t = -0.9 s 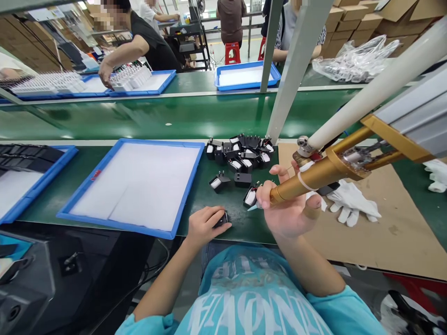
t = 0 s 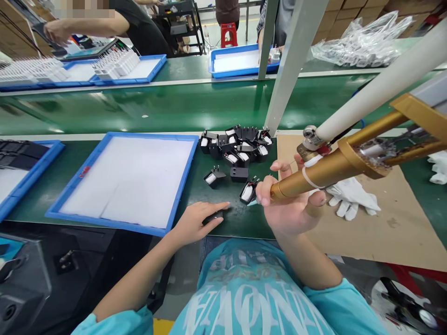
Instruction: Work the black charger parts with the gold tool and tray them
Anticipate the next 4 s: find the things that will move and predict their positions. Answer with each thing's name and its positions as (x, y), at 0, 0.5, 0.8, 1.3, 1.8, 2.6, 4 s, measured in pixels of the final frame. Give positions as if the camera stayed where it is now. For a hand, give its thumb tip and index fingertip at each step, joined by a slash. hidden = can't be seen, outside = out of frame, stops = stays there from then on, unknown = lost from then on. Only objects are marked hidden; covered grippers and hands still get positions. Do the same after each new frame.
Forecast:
gold dispensing tool: (325, 170) (327, 171) (336, 171) (339, 173) (345, 174) (339, 179) (307, 168)
black charger: (213, 218) (217, 219) (209, 210) (202, 213) (155, 177) stops
black charger: (214, 177) (214, 177) (214, 177) (214, 177) (214, 177) (215, 203) (219, 214)
left hand: (220, 218)/(230, 207) (224, 219)/(225, 212) (204, 198)/(209, 195) (189, 196)/(204, 193) (162, 177)/(149, 163) (222, 208)/(217, 185) (225, 216)/(219, 204)
right hand: (324, 191)/(291, 172) (329, 190)/(296, 169) (335, 195)/(307, 168) (340, 196)/(317, 168) (347, 197)/(324, 170) (337, 206)/(311, 177) (287, 192)/(262, 175)

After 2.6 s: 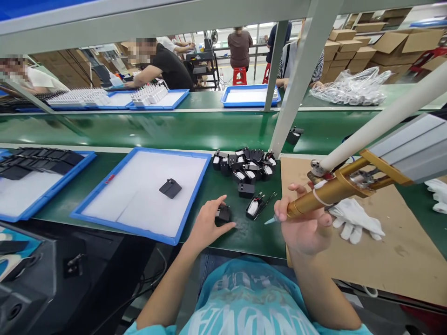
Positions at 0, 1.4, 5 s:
gold dispensing tool: (328, 193) (302, 181) hidden
black charger: (223, 215) (227, 225) (227, 223)
left hand: (229, 220)/(226, 198) (232, 228)/(227, 214) (241, 229)/(235, 221)
right hand: (328, 214)/(308, 191) (287, 198)/(268, 187) unknown

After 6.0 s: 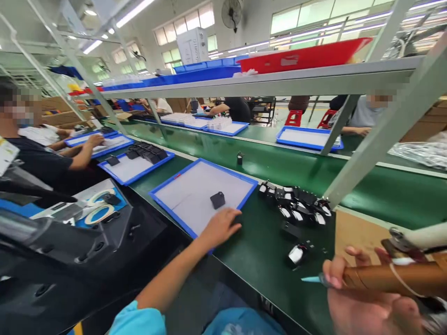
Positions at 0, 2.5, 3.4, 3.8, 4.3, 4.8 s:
gold dispensing tool: (398, 277) (426, 298) (411, 269) (398, 259) (403, 261) (390, 256)
black charger: (233, 221) (204, 161) stops
black charger: (240, 159) (241, 170) (273, 260) (273, 262) (278, 266) (280, 268)
left hand: (240, 224)/(243, 214) (230, 183)/(239, 174) (261, 254)/(263, 246) (271, 271)/(271, 250) (276, 277)/(273, 256) (283, 277)/(277, 257)
right hand: (418, 301)/(376, 253) (432, 299)/(413, 266) (377, 276)/(356, 237) (367, 268)/(346, 234) (369, 269)/(347, 248) (360, 267)/(342, 238)

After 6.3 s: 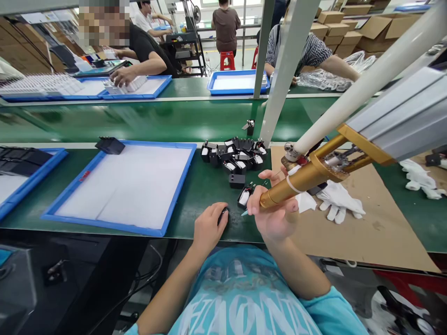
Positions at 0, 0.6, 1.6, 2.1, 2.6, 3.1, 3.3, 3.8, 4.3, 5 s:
gold dispensing tool: (306, 178) (313, 180) (326, 182) (331, 186) (330, 190) (328, 185) (330, 188) (334, 189) (333, 189) (318, 188)
black charger: (223, 215) (207, 214) (174, 185) stops
black charger: (249, 128) (249, 128) (249, 128) (249, 128) (199, 112) (214, 212) (214, 212) (215, 209) (214, 209) (216, 218)
left hand: (226, 212)/(227, 205) (198, 198)/(207, 198) (182, 193)/(183, 189) (206, 127)/(195, 119) (196, 127)/(192, 118) (212, 216)/(208, 190) (223, 217)/(194, 196) (220, 216)/(217, 187) (221, 211)/(214, 192) (220, 225)/(216, 208)
right hand: (294, 198)/(280, 181) (304, 201)/(287, 183) (323, 201)/(302, 181) (335, 205)/(306, 177) (327, 209)/(299, 181) (327, 211)/(307, 184) (323, 213)/(309, 185) (324, 213)/(309, 185) (322, 213)/(306, 189) (302, 210)/(288, 180)

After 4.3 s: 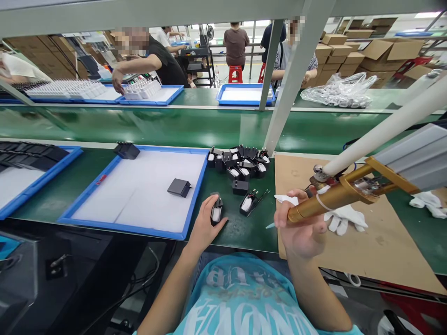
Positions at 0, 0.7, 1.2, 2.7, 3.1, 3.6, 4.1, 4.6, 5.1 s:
gold dispensing tool: (332, 198) (318, 196) (300, 189) (290, 188) (302, 183) (312, 188) (314, 190) (315, 190) (317, 191)
black charger: (217, 213) (218, 222) (216, 225) (231, 226) (222, 218) (226, 216) (224, 222) (227, 219) (228, 220)
left hand: (223, 216)/(218, 197) (222, 230)/(218, 212) (221, 227)/(218, 215) (237, 226)/(232, 216) (229, 222)/(223, 205) (224, 216)/(232, 211) (230, 221)/(231, 215) (231, 215)/(230, 208) (231, 218)/(233, 209)
right hand: (322, 220)/(307, 197) (302, 216)/(290, 188) (283, 209)/(271, 180) (279, 211)/(262, 187) (297, 204)/(278, 187) (306, 207)/(287, 191) (311, 208)/(291, 192) (313, 209)/(289, 195) (318, 209)/(297, 196)

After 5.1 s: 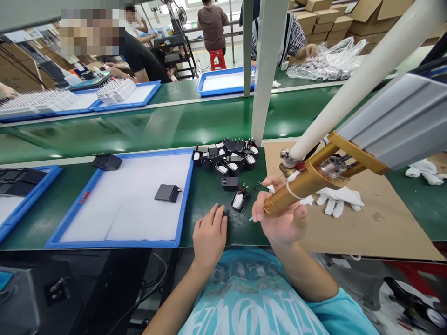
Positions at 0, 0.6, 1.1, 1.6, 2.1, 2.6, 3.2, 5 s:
gold dispensing tool: (303, 183) (310, 187) (310, 187) (312, 187) (312, 187) (314, 186) (314, 188) hidden
black charger: (167, 193) (167, 193) (167, 193) (165, 192) (154, 190) (152, 191) (154, 209) (118, 159)
black charger: (223, 219) (224, 220) (163, 211) (162, 213) (162, 213) (162, 213) (164, 213) (127, 159)
left hand: (224, 217)/(226, 207) (226, 222)/(228, 211) (169, 208)/(157, 193) (169, 190)/(171, 177) (154, 189)/(154, 176) (154, 193)/(150, 177) (167, 214)/(149, 191) (132, 163)/(119, 147)
right hand: (305, 204)/(283, 191) (311, 207)/(286, 189) (310, 208)/(286, 186) (311, 209)/(285, 187) (312, 211)/(287, 188) (315, 212)/(289, 187) (316, 211)/(294, 180) unknown

